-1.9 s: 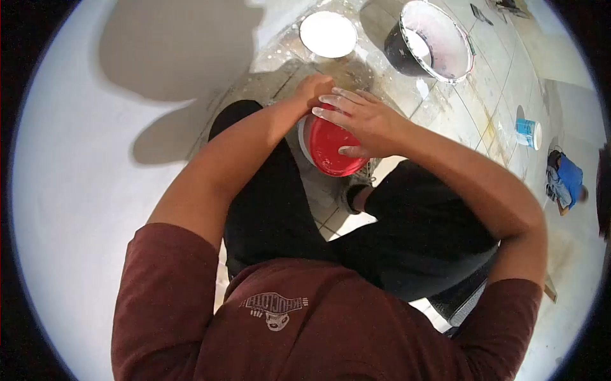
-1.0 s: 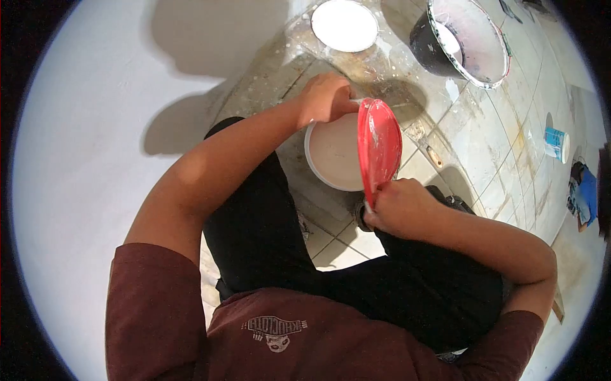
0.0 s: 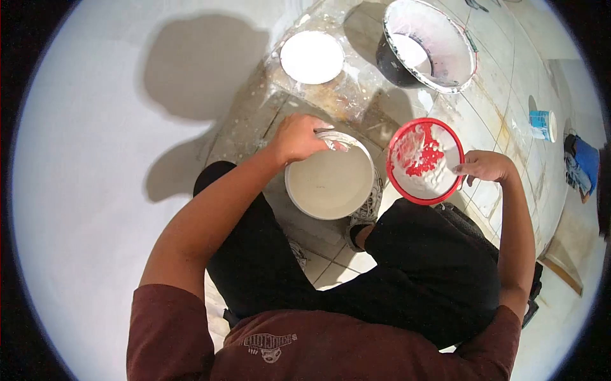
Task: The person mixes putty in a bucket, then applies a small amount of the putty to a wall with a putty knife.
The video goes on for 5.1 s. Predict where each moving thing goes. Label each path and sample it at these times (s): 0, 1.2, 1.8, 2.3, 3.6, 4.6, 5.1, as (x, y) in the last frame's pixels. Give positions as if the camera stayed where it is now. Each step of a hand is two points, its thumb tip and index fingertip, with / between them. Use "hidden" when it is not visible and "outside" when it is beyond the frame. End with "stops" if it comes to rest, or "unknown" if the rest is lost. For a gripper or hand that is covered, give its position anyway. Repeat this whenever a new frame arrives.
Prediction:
red plastic lid: (426, 161) (428, 142) stops
white tub with blue label: (329, 175) (328, 175) (328, 175) (327, 148) (443, 81) (437, 73) (435, 73)
left hand: (338, 149)/(329, 134) (279, 176)/(302, 172) (290, 179)/(306, 164) (278, 147)/(299, 136) (414, 19)/(422, 43) (408, 33)/(411, 56) (405, 35)/(411, 62)
right hand: (455, 167)/(461, 177) (361, 118)/(347, 130) (333, 123)/(323, 131) (347, 105)/(333, 111) (477, 92)/(454, 82) (478, 75)/(444, 69) (480, 73)/(441, 70)

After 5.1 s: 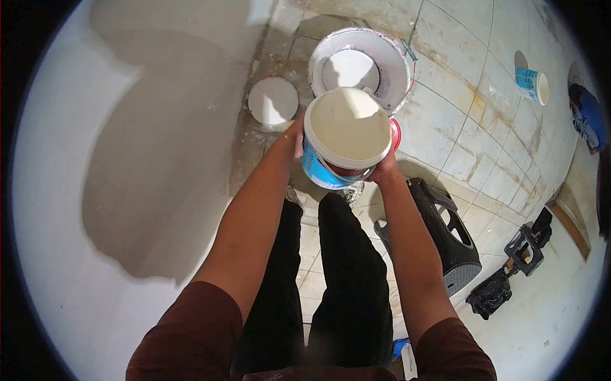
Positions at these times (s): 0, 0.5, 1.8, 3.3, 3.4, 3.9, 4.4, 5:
white tub with blue label: (347, 137) (347, 136) (347, 134) (346, 140) (344, 146) (318, 164) (312, 153) (305, 156)
left hand: (319, 110)/(332, 123) (318, 109)/(328, 126) (318, 106)/(329, 128) (315, 113)/(326, 119) (313, 116)/(325, 119) (284, 137)/(296, 137) (279, 133)/(290, 132) (265, 144)/(265, 149)
right hand: (388, 125)/(355, 128) (390, 125)/(354, 127) (390, 118)/(361, 134) (386, 133)/(363, 128) (385, 137)/(363, 132) (355, 137)/(333, 137) (337, 129)/(323, 131) (342, 143)/(343, 143)

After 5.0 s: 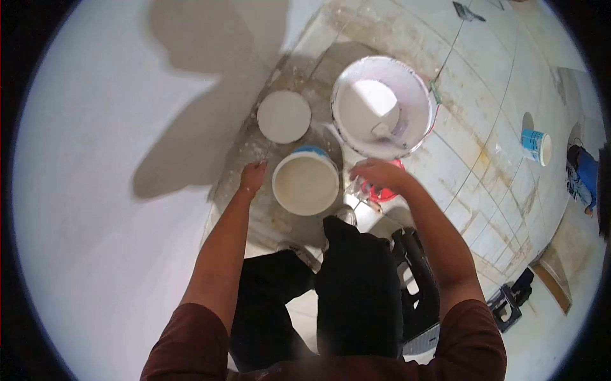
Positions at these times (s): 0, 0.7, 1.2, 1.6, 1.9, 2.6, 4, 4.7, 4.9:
paint-covered brush: (388, 134) (388, 134) (388, 134) (388, 132) (387, 125) (371, 96) (395, 107) (368, 115) (391, 115)

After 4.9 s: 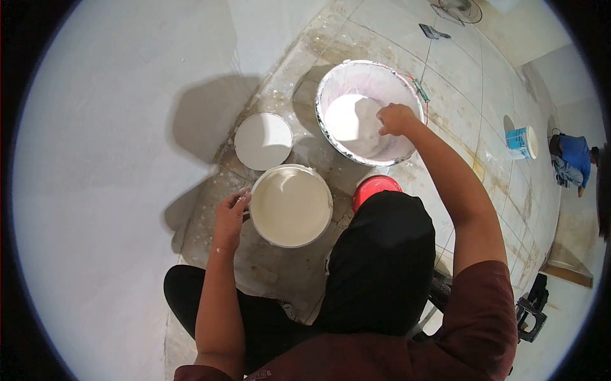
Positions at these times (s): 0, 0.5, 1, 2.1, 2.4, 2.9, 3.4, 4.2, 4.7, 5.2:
paint-covered brush: (379, 130) (359, 103) (378, 122) (382, 114) (361, 104) (380, 132) (357, 107) (362, 106) (375, 137) (356, 105)
right hand: (383, 134)/(385, 122) (365, 106)/(369, 95) (384, 132)/(385, 120) (388, 122)/(387, 110) (368, 104)/(371, 93) (383, 134)/(383, 122) (361, 109)/(365, 100) (368, 106)/(372, 95) (379, 138)/(379, 126) (361, 107)/(364, 96)

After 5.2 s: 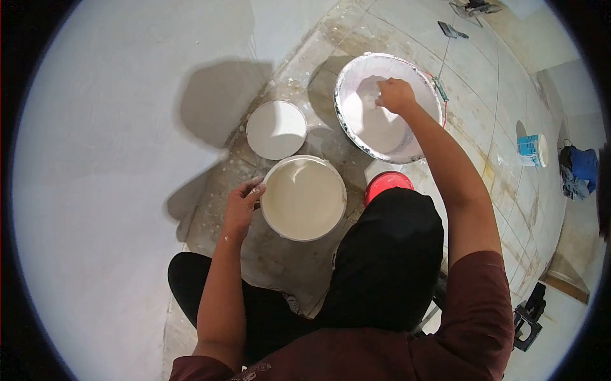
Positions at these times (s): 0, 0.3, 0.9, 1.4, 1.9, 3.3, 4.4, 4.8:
paint-covered brush: (373, 98) (378, 125) (377, 98) (385, 130) (425, 124) (367, 94) (391, 105) (385, 131)
right hand: (379, 101)/(382, 90) (383, 133)/(383, 122) (382, 102)/(386, 91) (398, 132)/(397, 119) (446, 142)/(454, 137) (374, 107)/(373, 97) (394, 104)/(396, 93) (387, 132)/(390, 123)

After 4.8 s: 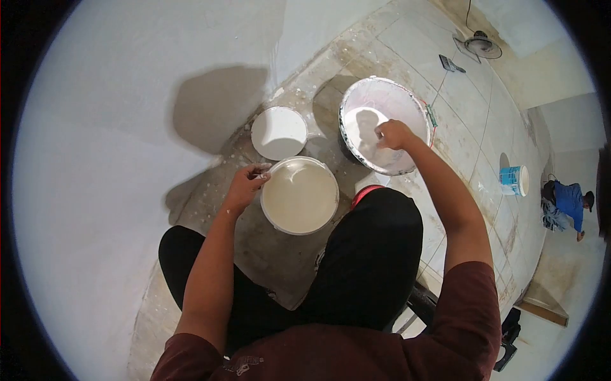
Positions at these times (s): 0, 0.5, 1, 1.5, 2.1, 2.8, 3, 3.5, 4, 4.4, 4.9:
paint-covered brush: (378, 147) (391, 125) (365, 130) (390, 128) (367, 118) (366, 131) (370, 118) (374, 142) (390, 126) (365, 135) (392, 126)
right hand: (380, 147)/(383, 140) (393, 123)/(398, 114) (367, 134)/(371, 127) (396, 131)/(400, 122) (373, 122)/(378, 115) (370, 134)/(372, 128) (377, 123)/(379, 116) (380, 146)/(381, 139) (395, 124)/(395, 118) (370, 139)/(373, 132) (398, 132)/(400, 125)

